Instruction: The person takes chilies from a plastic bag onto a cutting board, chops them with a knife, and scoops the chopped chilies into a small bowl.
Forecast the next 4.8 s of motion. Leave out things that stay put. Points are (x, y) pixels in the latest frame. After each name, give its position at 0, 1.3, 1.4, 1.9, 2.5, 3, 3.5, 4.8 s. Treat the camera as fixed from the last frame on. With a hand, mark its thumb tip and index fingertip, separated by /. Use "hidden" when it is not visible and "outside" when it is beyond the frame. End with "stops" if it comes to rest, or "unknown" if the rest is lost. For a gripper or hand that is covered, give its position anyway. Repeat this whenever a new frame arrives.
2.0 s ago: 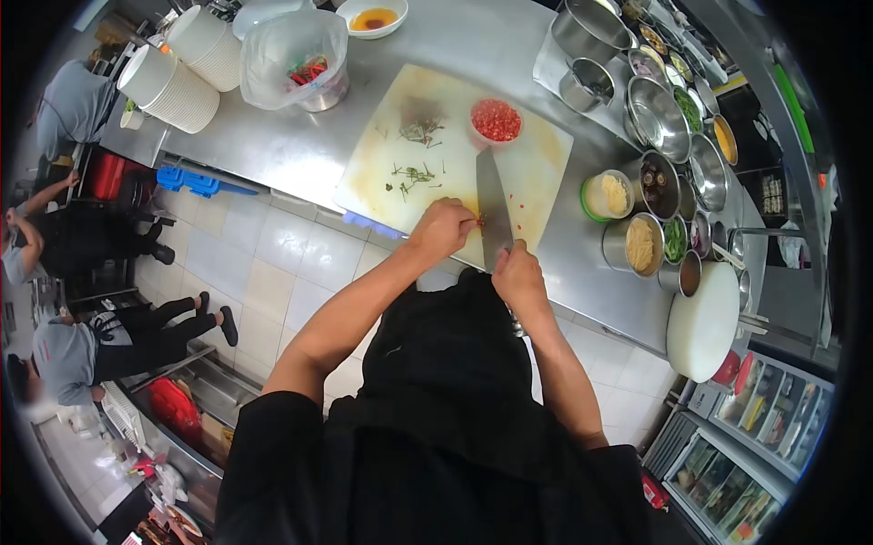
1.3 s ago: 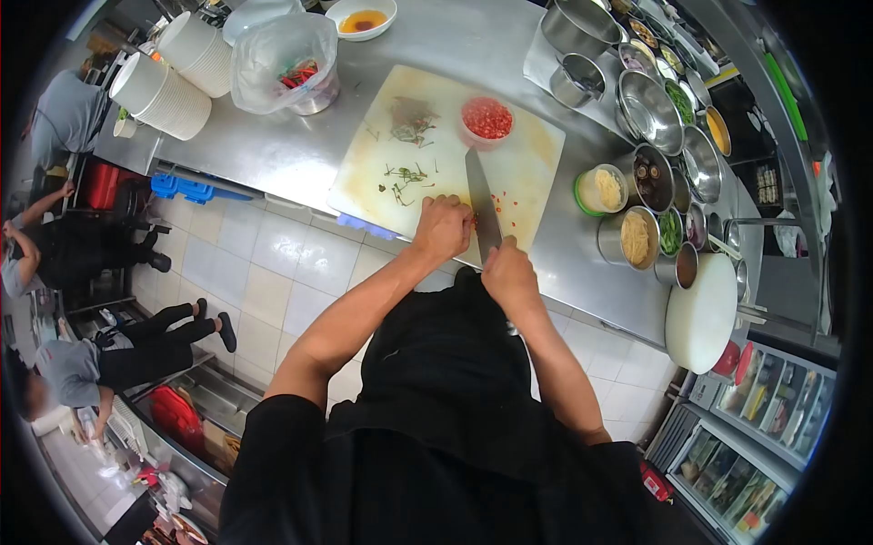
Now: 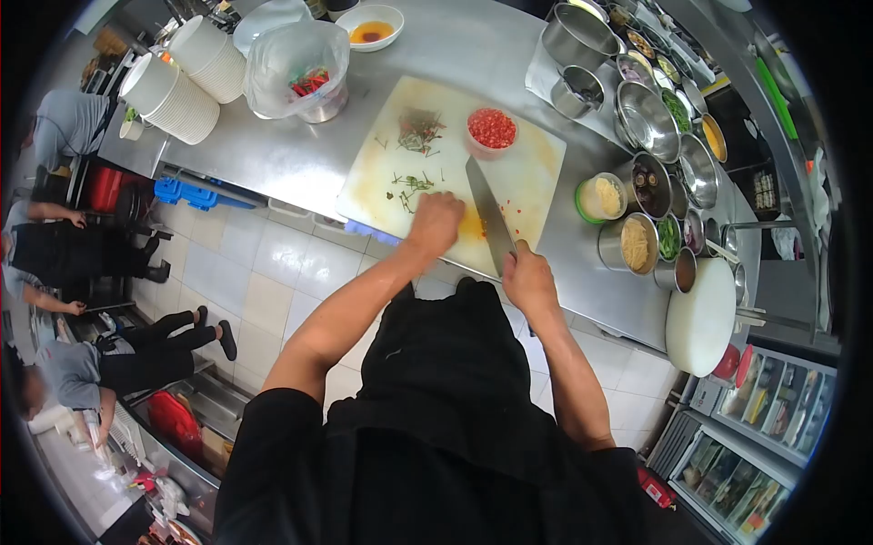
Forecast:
large steel kitchen knife: (495, 228) (562, 253) (558, 249) (515, 259) (543, 216) (561, 222) (549, 209) (581, 191)
left hand: (456, 216)/(460, 218) (523, 233)/(514, 191) (517, 225)/(501, 182) (510, 205)/(507, 181) (512, 99)/(509, 98) (506, 73)/(507, 74) (465, 57)/(479, 67) (468, 121)/(455, 116)
right hand: (508, 254)/(516, 253) (574, 265)/(570, 282) (570, 261)/(566, 278) (516, 274)/(513, 288) (543, 236)/(539, 250) (560, 241)/(555, 257) (552, 231)/(547, 247) (586, 222)/(591, 220)

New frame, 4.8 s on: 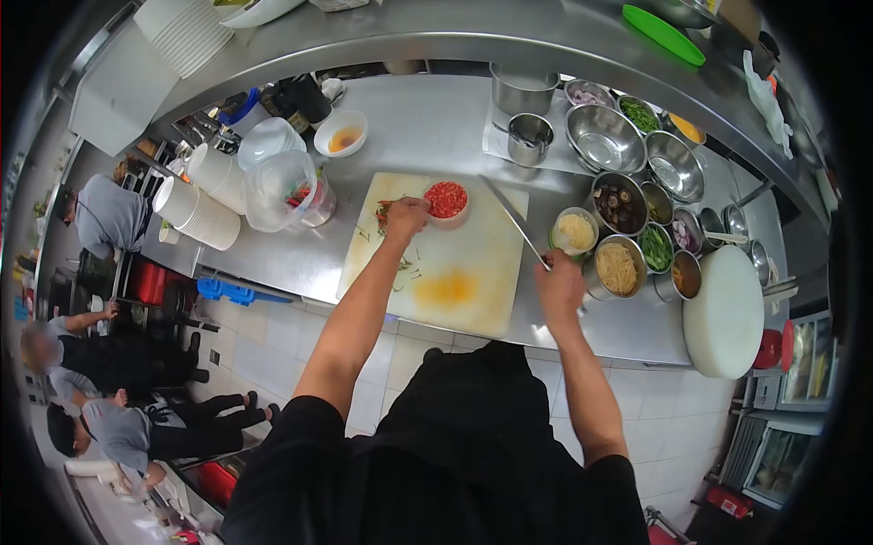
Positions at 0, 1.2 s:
large steel kitchen knife: (525, 236) (397, 199)
small clear bowl of chopped chilies: (446, 203) (339, 369)
left hand: (427, 201)/(419, 199) (313, 370)/(329, 348)
right hand: (544, 263)/(549, 259) (530, 87)/(543, 58)

